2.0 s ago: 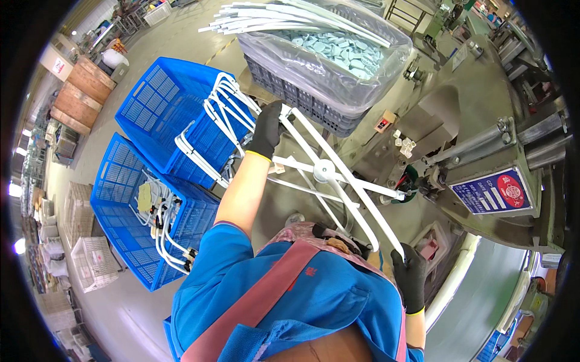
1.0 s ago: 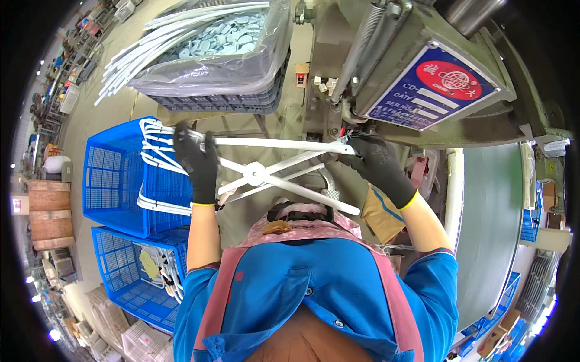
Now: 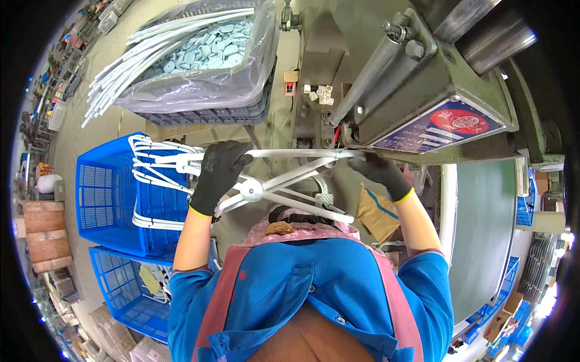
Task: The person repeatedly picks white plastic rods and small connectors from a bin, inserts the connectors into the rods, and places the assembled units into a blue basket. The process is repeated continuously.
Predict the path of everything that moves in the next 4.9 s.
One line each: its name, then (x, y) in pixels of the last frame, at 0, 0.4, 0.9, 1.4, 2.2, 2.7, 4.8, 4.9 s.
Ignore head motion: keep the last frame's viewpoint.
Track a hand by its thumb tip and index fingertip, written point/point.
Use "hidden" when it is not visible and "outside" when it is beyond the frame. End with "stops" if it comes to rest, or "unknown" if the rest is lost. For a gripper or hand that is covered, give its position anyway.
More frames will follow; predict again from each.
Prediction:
white folding tube frame: (252, 190) (252, 184) (253, 171) (252, 170) (294, 195) (300, 194) (341, 197) (342, 196)
left hand: (247, 162)/(245, 149) (239, 193)/(228, 159) (222, 185)/(234, 154) (219, 185)/(230, 154) (206, 168)/(205, 154) (216, 77)/(212, 73) (334, 162)/(340, 137) (333, 162)/(337, 136)
right hand: (345, 174)/(346, 147) (346, 182)/(345, 174) (344, 157)/(345, 151) (346, 153)/(346, 147) (391, 213)/(387, 206) (356, 238)/(363, 227) (377, 210)/(371, 191) (378, 206)/(372, 188)

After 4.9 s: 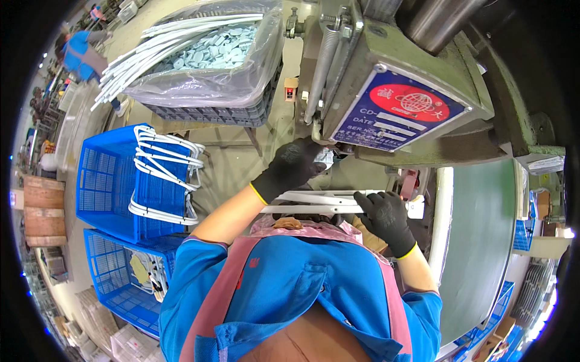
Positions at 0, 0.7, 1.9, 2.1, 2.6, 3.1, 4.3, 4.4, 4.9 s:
white folding tube frame: (328, 202) (303, 162) (324, 166) (328, 166) (335, 169) (308, 157) (315, 148) (315, 156) (342, 215)
round pale blue plastic connector: hidden hidden (284, 158) (299, 156) (326, 156) (323, 160) (335, 155) (340, 163) (364, 248)
left hand: (322, 166)/(327, 141) (231, 146)/(230, 139) (263, 144)/(287, 132) (306, 167)/(300, 131) (326, 168)/(328, 145) (250, 112)/(245, 109) (248, 106)/(253, 111) (247, 111)/(252, 115) (323, 152)/(325, 156)
right hand: (364, 215)/(359, 196) (347, 171)/(345, 149) (340, 174)/(345, 153) (338, 172)/(348, 157) (333, 178)/(339, 157) (340, 175)/(348, 162) (354, 168)/(365, 157) (358, 178)/(369, 167) (358, 258)/(367, 247)

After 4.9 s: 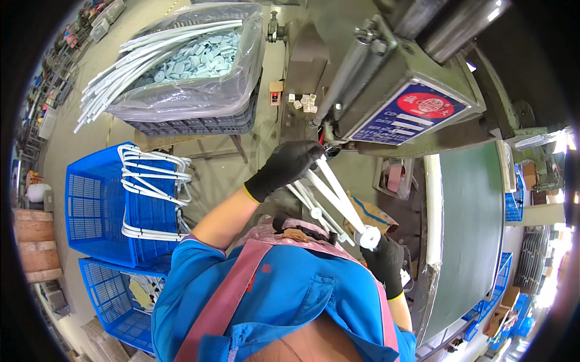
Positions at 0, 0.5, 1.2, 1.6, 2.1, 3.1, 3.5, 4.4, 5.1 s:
white folding tube frame: (344, 210) (351, 204) (343, 201) (346, 201) (353, 194) (389, 198) (376, 194) (365, 196) (364, 206)
white rod: hidden hidden hidden (143, 76) (129, 123) (286, 201) (369, 176) (350, 181) (351, 182)
round pale blue plastic connector: (370, 238) (374, 228) (379, 226) (381, 227) (388, 211) (391, 196) (379, 193) (369, 197) (370, 206)
left hand: (319, 151)/(320, 155) (319, 150)/(320, 149) (186, 103)/(186, 97) (116, 109)/(116, 101) (134, 199)/(129, 198) (197, 234)/(196, 227) (277, 194)/(275, 178) (263, 202)/(265, 187) (284, 186)/(286, 169)
right hand: (363, 249)/(371, 238) (369, 240)/(377, 228) (374, 233)/(380, 225) (376, 231)/(381, 225) (384, 215)/(388, 206) (327, 200)/(317, 189) (436, 198)/(437, 190) (431, 178)/(428, 172) (428, 191)/(423, 185)

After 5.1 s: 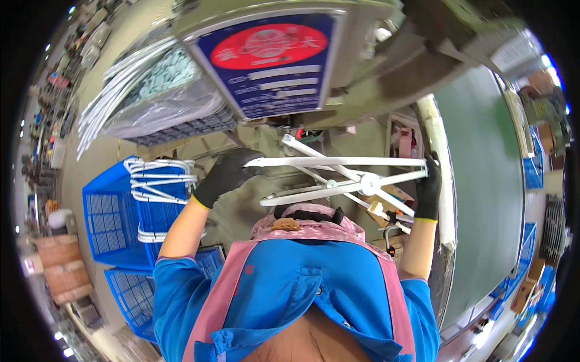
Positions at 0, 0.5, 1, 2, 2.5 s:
white folding tube frame: (362, 185) (336, 178) (346, 187) (335, 181) (337, 180)
white rod: (337, 161) (360, 157) (387, 167) (346, 173) (350, 174)
round pale blue plastic connector: (370, 184) (367, 190) (362, 201) stops
left hand: (263, 175)/(263, 157) (293, 157)/(290, 133) (292, 146)/(292, 125) (272, 136)/(284, 116) (274, 137)/(280, 121)
right hand: (432, 161)/(426, 155) (345, 162)/(341, 146) (334, 154)/(327, 140) (370, 215)/(374, 183) (373, 212)/(375, 182)

